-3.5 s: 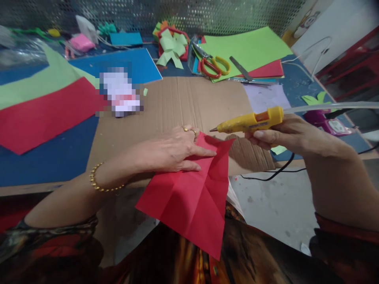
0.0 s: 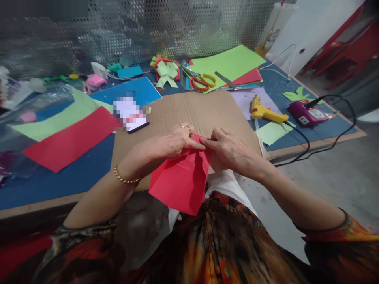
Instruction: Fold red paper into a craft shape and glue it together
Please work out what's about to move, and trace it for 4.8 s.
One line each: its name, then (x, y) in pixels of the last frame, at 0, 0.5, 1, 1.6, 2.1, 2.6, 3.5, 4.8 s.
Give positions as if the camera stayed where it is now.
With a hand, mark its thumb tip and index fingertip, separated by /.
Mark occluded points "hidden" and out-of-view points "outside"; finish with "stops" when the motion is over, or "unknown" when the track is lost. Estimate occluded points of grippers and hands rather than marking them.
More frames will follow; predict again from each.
folded red paper: (182, 175) (183, 174) (183, 174) (213, 174) (218, 177) (223, 177) (224, 182) (221, 180)
left hand: (190, 141)/(200, 150) (180, 138)/(191, 147) (185, 141)/(194, 148) (185, 148)/(188, 155) (193, 144)/(187, 149) (199, 145)/(205, 151) (205, 153)/(208, 157) (207, 153)/(207, 156)
right hand: (206, 147)/(200, 146) (212, 147)/(205, 144) (211, 147)/(206, 145) (256, 172)/(242, 161) (213, 159)/(210, 153) unknown

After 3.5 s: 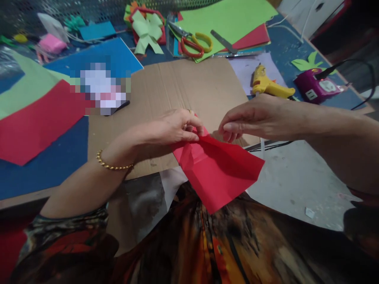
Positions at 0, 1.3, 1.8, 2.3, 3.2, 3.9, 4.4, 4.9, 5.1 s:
folded red paper: (217, 167) (213, 166) (212, 165) (210, 168) (213, 168) (203, 159) (213, 166) stops
left hand: (196, 137)/(200, 141) (199, 137)/(199, 140) (198, 139)/(196, 143) (196, 138)/(193, 143) (201, 135)/(194, 141) (192, 123)/(196, 125) (192, 121)/(204, 112) (169, 125)/(179, 125) (165, 157)/(176, 153)
right hand: (220, 127)/(219, 139) (233, 175)/(230, 125) (238, 154)/(214, 143) (237, 155)/(215, 143) (213, 136)/(203, 145) (198, 134)/(196, 138) (194, 133)/(199, 135) (194, 136)/(197, 135) (196, 137)/(193, 135)

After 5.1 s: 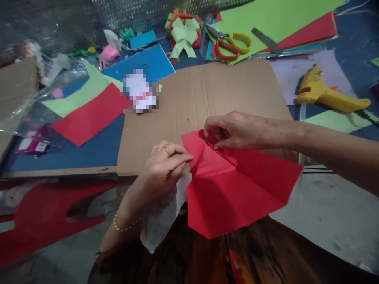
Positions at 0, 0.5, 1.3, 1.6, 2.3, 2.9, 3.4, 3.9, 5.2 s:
folded red paper: (233, 181) (238, 181) (235, 184) (235, 188) (232, 186) (231, 185) (235, 185) (238, 184) (237, 181)
left hand: (181, 159)/(193, 158) (179, 166)/(197, 162) (196, 139)/(207, 147) (197, 140)/(209, 151) (198, 135)/(207, 145) (199, 139)/(211, 151) (201, 140)/(208, 154) (198, 153)/(204, 152) (186, 149)/(200, 151)
right hand: (216, 145)/(213, 142) (218, 146)/(207, 144) (214, 146)/(216, 145) (216, 150)/(220, 151) (219, 147)/(217, 148) (216, 146)/(222, 144) (214, 143)/(216, 148) (218, 148)/(218, 151) unknown

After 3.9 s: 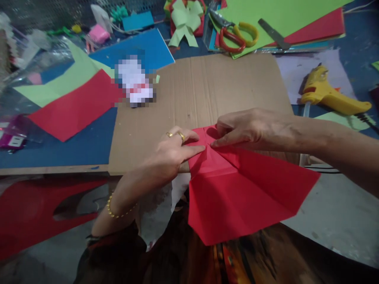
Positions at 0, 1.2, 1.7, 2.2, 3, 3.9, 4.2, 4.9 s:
folded red paper: (240, 185) (239, 182) (235, 182) (233, 179) (233, 172) (232, 169) (230, 166) (230, 163)
left hand: (198, 153)/(205, 151) (186, 148)/(200, 150) (214, 158)/(187, 165) (193, 151)/(188, 161) (194, 150)/(193, 154) (201, 145)/(198, 153) unknown

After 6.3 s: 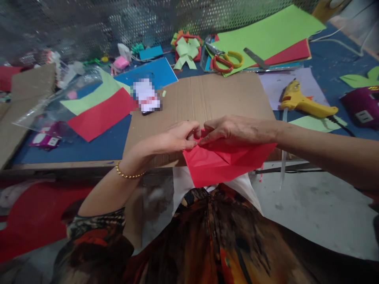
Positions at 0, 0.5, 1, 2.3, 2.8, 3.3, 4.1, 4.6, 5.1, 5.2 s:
left hand: (192, 144)/(197, 140) (186, 152)/(202, 147) (184, 132)/(188, 134) (201, 144)/(200, 137) (186, 133)/(201, 140) (189, 141)/(198, 150) (197, 153)/(198, 151) (197, 147)/(194, 152) (195, 151)/(198, 154) (193, 145)/(200, 153)
right hand: (210, 139)/(204, 152) (208, 142)/(200, 151) (206, 144)/(201, 149) (209, 140)/(207, 145) unknown

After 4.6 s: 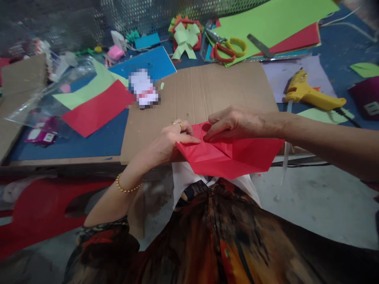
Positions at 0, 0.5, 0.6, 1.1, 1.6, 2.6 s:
folded red paper: (227, 152) (227, 155) (227, 155) (224, 151) (224, 149) (220, 157)
left hand: (197, 142)/(194, 147) (195, 146)/(198, 149) (193, 140)/(200, 148) (196, 141)/(194, 142) (195, 141)/(194, 121) (195, 142)/(193, 140)
right hand: (208, 139)/(206, 144) (206, 135)/(207, 138) (205, 135)/(209, 134) (204, 131)/(207, 123) unknown

